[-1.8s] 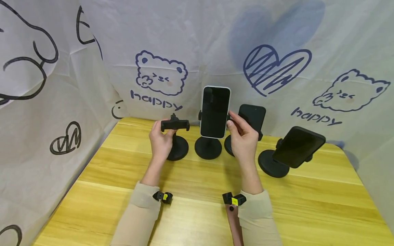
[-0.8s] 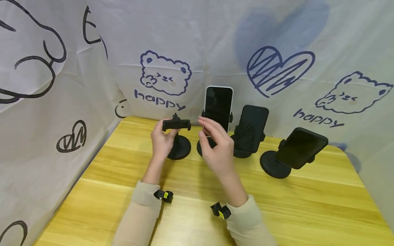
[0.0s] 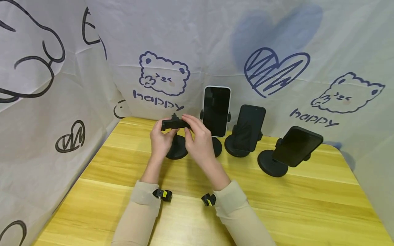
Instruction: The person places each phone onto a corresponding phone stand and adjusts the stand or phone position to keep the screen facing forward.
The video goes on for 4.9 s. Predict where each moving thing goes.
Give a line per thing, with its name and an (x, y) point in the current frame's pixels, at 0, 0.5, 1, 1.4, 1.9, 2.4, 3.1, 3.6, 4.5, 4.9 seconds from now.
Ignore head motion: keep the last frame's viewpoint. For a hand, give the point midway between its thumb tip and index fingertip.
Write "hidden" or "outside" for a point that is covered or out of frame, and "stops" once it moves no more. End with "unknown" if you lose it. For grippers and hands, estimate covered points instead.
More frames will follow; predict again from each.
left hand: (174, 123) (169, 123) (161, 116) (166, 124) stops
right hand: (183, 123) (183, 123) (183, 123) (183, 123) (184, 123) (204, 133) (226, 174) (229, 202) stops

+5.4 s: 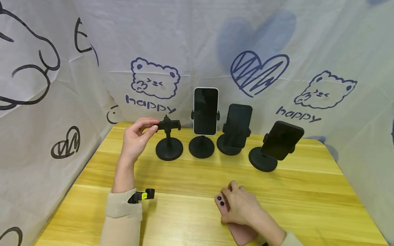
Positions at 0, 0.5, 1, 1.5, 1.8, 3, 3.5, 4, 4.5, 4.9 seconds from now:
pink-cased phone: (236, 218) (229, 207) (214, 179) (204, 156) (198, 148) (190, 136) (190, 135) (191, 138) (188, 139) (186, 136)
left hand: (158, 125) (159, 125) (159, 125) (159, 122) (169, 122) (182, 128) (181, 126) (183, 128) stops
right hand: (220, 201) (214, 190) (203, 167) (196, 149) (193, 142) (192, 141) (192, 141) (194, 145) (191, 147) (190, 147)

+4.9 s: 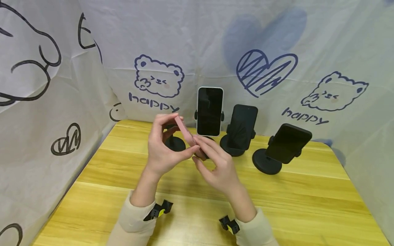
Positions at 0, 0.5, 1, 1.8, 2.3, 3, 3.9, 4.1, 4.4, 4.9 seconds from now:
pink-cased phone: (190, 137) (196, 135) (208, 133) (214, 133) (218, 140) (212, 125) (184, 99) (182, 100) (178, 105) (177, 105)
left hand: (186, 130) (194, 130) (194, 128) (198, 132) (203, 137) (163, 116) (162, 123) stops
right hand: (193, 148) (199, 149) (207, 141) (217, 137) (221, 141) (216, 125) (188, 96) (186, 97) (182, 100) (177, 107)

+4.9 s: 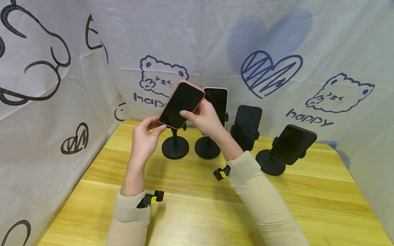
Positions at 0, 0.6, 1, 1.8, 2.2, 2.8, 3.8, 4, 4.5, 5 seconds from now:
pink-cased phone: (182, 105) (182, 106) (182, 107) (179, 108) (176, 108) (176, 108) (174, 110) stops
right hand: (182, 108) (183, 109) (184, 110) (181, 110) (178, 109) (180, 99) (175, 96) (175, 96) (175, 97) (177, 99)

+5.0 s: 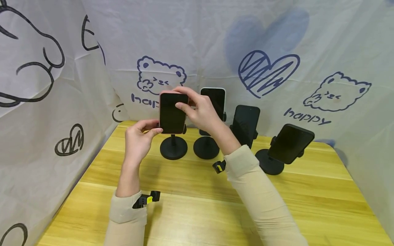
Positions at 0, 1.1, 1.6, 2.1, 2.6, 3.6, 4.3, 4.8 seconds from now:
pink-cased phone: (173, 113) (172, 112) (171, 114) (172, 115) (171, 117) (170, 120) (169, 123) (168, 124)
black phone stand: (173, 138) (173, 138) (173, 139) (173, 140) (173, 141) (173, 143) stops
right hand: (174, 99) (173, 99) (172, 101) (172, 101) (172, 104) (171, 105) (170, 110) (169, 110)

